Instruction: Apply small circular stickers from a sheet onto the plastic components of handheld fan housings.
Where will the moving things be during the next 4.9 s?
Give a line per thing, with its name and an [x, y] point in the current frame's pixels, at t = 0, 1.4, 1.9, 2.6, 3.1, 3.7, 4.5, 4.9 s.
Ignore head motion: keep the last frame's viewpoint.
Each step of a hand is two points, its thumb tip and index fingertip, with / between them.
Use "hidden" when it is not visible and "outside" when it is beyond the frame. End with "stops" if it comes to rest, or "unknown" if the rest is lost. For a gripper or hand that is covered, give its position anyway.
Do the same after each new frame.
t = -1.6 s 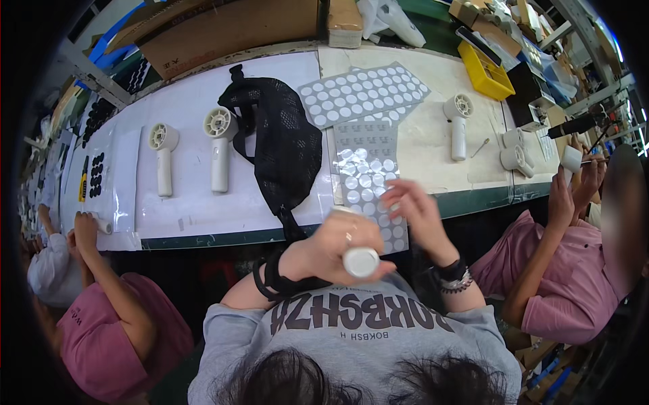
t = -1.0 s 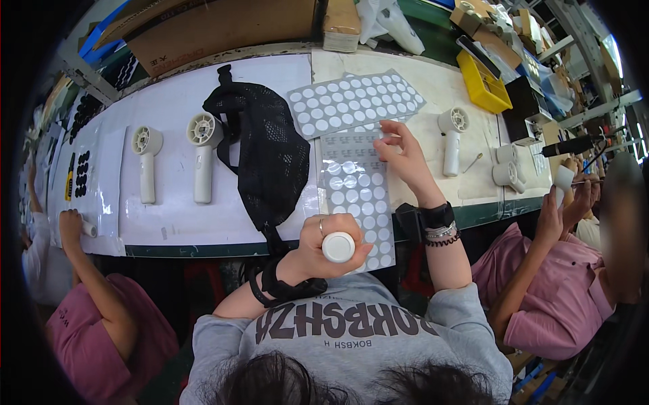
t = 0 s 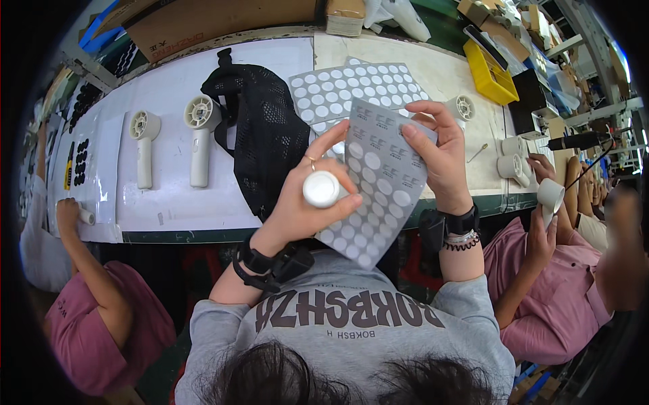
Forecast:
white handheld fan housing: [321, 191] [318, 203] [322, 199] [337, 193] [330, 182] [355, 207] [334, 195] [338, 241]
grey sheet of round stickers: [377, 180] [367, 186] [363, 192] [369, 192] [370, 181] [361, 183] stops
small round grey sticker: hidden hidden hidden hidden [405, 173] [411, 181] [420, 164] [433, 175]
left hand: [357, 197]/[348, 185] [339, 211]/[357, 194] [341, 218]/[360, 207] [355, 208]/[375, 195] [349, 178]/[362, 166] [384, 212]/[371, 200] [359, 226]/[353, 177] [355, 323]/[365, 232]
right hand: [403, 130]/[405, 110] [382, 192]/[380, 156] [378, 189]/[380, 165] [395, 172]/[396, 164] [410, 169]/[411, 167] [416, 176]/[414, 176] [429, 161]/[427, 154] [443, 167]/[443, 164]

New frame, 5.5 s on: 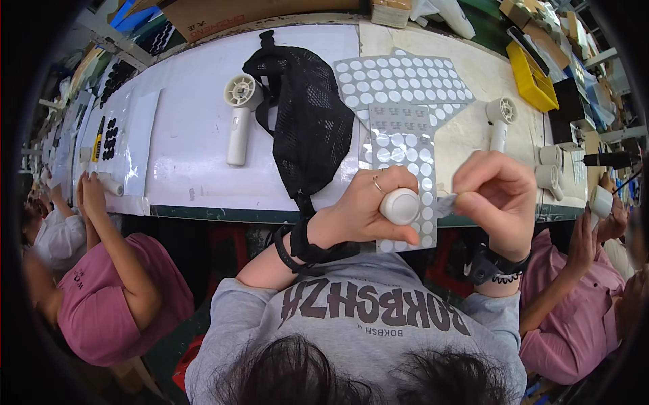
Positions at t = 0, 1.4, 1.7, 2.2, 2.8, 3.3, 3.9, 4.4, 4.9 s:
white handheld fan housing: [399, 208] [400, 210] [401, 209] [401, 209] [400, 210] [399, 209] [391, 200] [336, 251] [326, 177]
small round grey sticker: [445, 205] [407, 210] [408, 209] [408, 209] [407, 211] [407, 210] [394, 200] [349, 238] hidden
left hand: [415, 259]/[412, 197] [414, 254]/[420, 192] [418, 248]/[418, 196] [419, 245]/[419, 194] [417, 247]/[423, 191] [420, 245]/[419, 196] [403, 203]/[408, 197] [347, 248]/[386, 236] [306, 205]/[304, 151]
right hand: [463, 198]/[465, 185] [422, 208]/[425, 205] [422, 206]/[426, 203] [424, 209]/[424, 202] [425, 211]/[423, 203] [432, 214]/[419, 201] [400, 221]/[404, 174] [386, 225]/[397, 164] [401, 182]/[411, 139]

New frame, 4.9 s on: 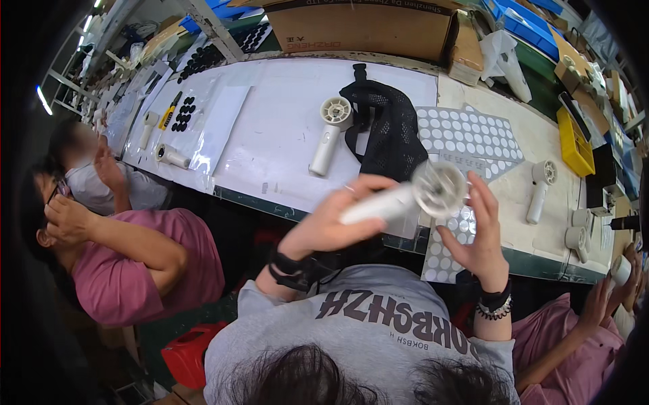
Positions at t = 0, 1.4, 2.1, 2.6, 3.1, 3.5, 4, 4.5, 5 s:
white handheld fan housing: [408, 198] [278, 122] stops
white handheld fan housing: [540, 189] [492, 189] [477, 193] [476, 195] [475, 196] [470, 195] [470, 202] [435, 232] [445, 223]
left hand: [381, 221]/[388, 176] [413, 214]/[428, 186] [414, 215]/[430, 190] [424, 224]/[436, 200] [429, 230]/[443, 206] unknown
right hand: [455, 220]/[472, 183] [488, 204]/[476, 182] [474, 202]/[464, 184] [473, 200]/[464, 192] [472, 202]/[467, 194] [466, 204]/[463, 194] [466, 210]/[459, 194] [461, 237]/[454, 219] [479, 195]/[480, 171]

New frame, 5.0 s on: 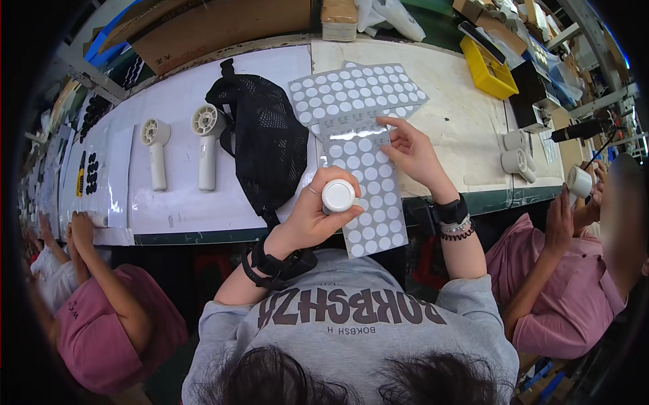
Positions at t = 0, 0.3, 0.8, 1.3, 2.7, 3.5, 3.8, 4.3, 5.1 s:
white handheld fan housing: [337, 197] [335, 196] [340, 196] [343, 199] [349, 204] [353, 204] [353, 206] [355, 206] [323, 197]
small round grey sticker: hidden [379, 131] [385, 136] [400, 146] [360, 203] [362, 205] [362, 206] [363, 206] [337, 191]
left hand: [359, 212]/[351, 184] [359, 213]/[351, 184] [365, 216]/[356, 184] [361, 218]/[359, 181] [374, 228]/[374, 183] [375, 229]/[376, 187] [375, 230]/[375, 188] [377, 228]/[377, 189] [349, 192]/[354, 196]
right hand: [384, 150]/[378, 125] [384, 150]/[377, 136] [389, 150]/[390, 144] [404, 148]/[405, 143] [370, 197]/[372, 193] [374, 198]/[375, 195] [375, 198]/[374, 194] [382, 202]/[374, 197] [357, 214]/[360, 151]

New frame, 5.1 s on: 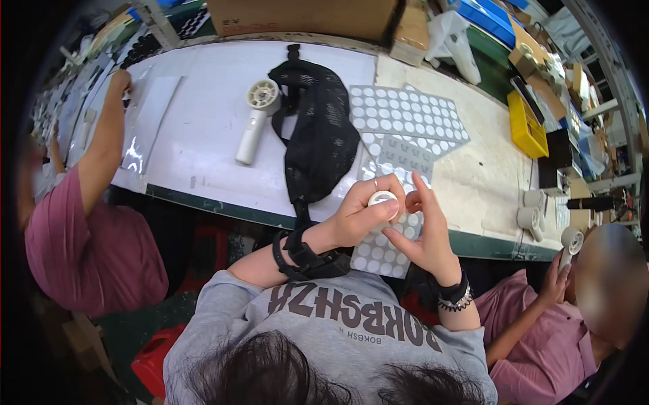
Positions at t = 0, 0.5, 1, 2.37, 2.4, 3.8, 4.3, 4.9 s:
white handheld fan housing: [382, 207] [339, 219] [237, 152] [177, 132] stops
white handheld fan housing: [530, 221] [530, 221] [530, 221] [511, 204] [507, 201] [411, 209] [401, 214] [407, 214]
white handheld fan housing: [534, 200] [534, 200] [534, 200] [522, 191] [518, 188] [484, 179] stops
left hand: [395, 209]/[395, 213] [292, 184]/[319, 214] [222, 175]/[221, 151] [182, 129]/[170, 106] [186, 130]/[174, 106] [401, 217]/[414, 151] unknown
right hand: [388, 230]/[411, 174] [362, 255]/[371, 193] [395, 215]/[413, 167] [503, 217]/[510, 206] [499, 216]/[506, 204] [407, 248]/[425, 189] [402, 235]/[411, 182] [405, 225]/[414, 182]

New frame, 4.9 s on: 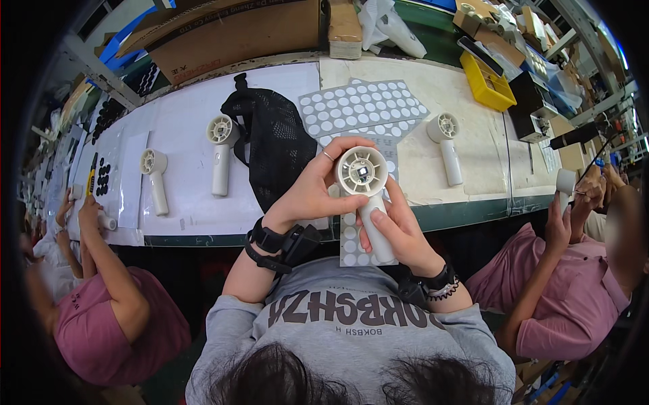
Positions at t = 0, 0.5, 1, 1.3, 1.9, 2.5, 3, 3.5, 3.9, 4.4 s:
white handheld fan housing: [370, 200] [371, 201] [416, 170] [457, 168] [487, 173] [510, 163] [510, 163] [510, 163] [510, 163] hidden
white handheld fan housing: [447, 147] [447, 147] [447, 147] [447, 147] [447, 147] [447, 147] [425, 159] [364, 196] [367, 202] [371, 197]
left hand: [365, 204]/[369, 144] [365, 201]/[370, 145] [362, 203]/[357, 142] [345, 220]/[353, 175] [351, 229]/[361, 199] [346, 226]/[356, 201] [349, 228]/[354, 195] [366, 201]/[351, 140] [369, 207]/[356, 141] [372, 200]/[360, 139]
right hand: [373, 212]/[374, 168] [372, 209]/[373, 169] [410, 178]/[424, 145] [452, 174]/[470, 151] [486, 175]/[497, 159] [480, 166]/[500, 155] [419, 186]/[432, 161] [363, 223]/[363, 192] [370, 218]/[355, 193] [374, 206]/[360, 194]

